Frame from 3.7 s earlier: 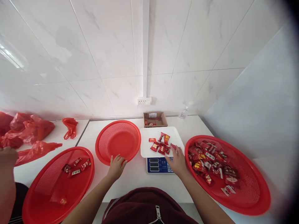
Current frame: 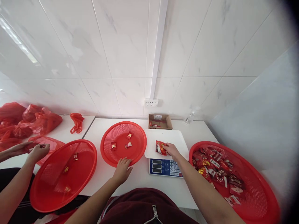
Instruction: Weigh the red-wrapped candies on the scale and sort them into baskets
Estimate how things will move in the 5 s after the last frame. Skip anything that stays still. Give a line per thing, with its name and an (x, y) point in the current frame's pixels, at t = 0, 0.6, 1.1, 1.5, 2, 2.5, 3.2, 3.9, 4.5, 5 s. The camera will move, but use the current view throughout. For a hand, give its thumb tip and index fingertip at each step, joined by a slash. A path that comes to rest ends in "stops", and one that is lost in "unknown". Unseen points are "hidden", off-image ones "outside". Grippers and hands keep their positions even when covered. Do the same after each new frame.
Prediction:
red and yellow candy packet: (161, 147) (130, 128) stops
small orange-red candy: (155, 145) (155, 148) (129, 142) stops
handful of red-wrapped candies: hidden hidden hidden hidden hidden hidden (210, 175) (195, 163) (167, 149) (167, 150)
left hand: (131, 167)/(132, 162) (131, 167)/(132, 162) (129, 159)/(131, 156) (134, 152)/(133, 146) (144, 165)/(144, 158) (157, 169)/(157, 162) (165, 172)/(165, 165) (180, 159)/(176, 156) (159, 146)/(157, 144) (157, 147)/(156, 144)
right hand: (162, 145)/(161, 146) (157, 150)/(154, 147) (156, 144)/(155, 138) unknown

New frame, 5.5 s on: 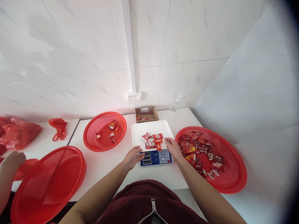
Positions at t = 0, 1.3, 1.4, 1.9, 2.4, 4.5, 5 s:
red plastic basket: (48, 185) (48, 185) (48, 185) (48, 185) (48, 185) (48, 185) (49, 176)
red plastic basket: (105, 131) (105, 131) (105, 131) (105, 131) (105, 131) (106, 139) (106, 156)
red-wrapped candy: hidden hidden (197, 166) (208, 160) (160, 137) (157, 136) (157, 136)
left hand: (141, 148)/(140, 146) (141, 162)/(141, 160) (141, 161)/(141, 160) (141, 162)/(141, 160) (139, 163)/(139, 161) (93, 155)/(79, 151) (84, 156)/(80, 153)

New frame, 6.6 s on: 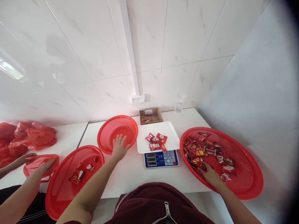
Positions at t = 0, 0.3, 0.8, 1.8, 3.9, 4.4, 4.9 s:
handful of red-wrapped candies: (156, 141) (158, 142) (149, 137) (125, 137) stops
left hand: (129, 145)/(126, 137) (158, 149)/(157, 138) (148, 138)/(149, 137) (159, 140)/(161, 138) (145, 151)/(144, 145) (146, 155)/(147, 150) (147, 156)/(148, 151)
right hand: (199, 166)/(201, 162) (199, 166)/(201, 161) (199, 167)/(200, 162) (200, 166)/(201, 160) (207, 163)/(209, 157) unknown

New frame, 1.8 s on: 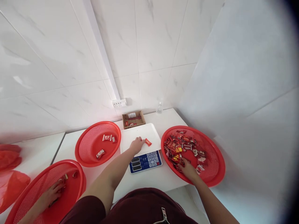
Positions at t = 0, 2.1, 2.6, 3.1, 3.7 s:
few red candy packets: hidden (186, 157) (187, 155) (188, 153) (154, 141)
left hand: (142, 144)/(144, 141) (127, 157)/(126, 151) (129, 161)/(130, 156) (129, 162)/(130, 157) (128, 165)/(128, 158)
right hand: (179, 163)/(180, 157) (184, 159)/(186, 153) unknown

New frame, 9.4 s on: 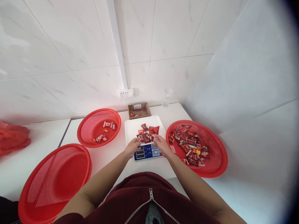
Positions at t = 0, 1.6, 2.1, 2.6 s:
left hand: (143, 142)/(142, 139) (137, 148)/(135, 147) (140, 149)/(138, 148) (140, 149)/(138, 148)
right hand: (154, 138)/(152, 134) (183, 144)/(180, 143) (171, 139)/(171, 136) (182, 142)/(182, 142)

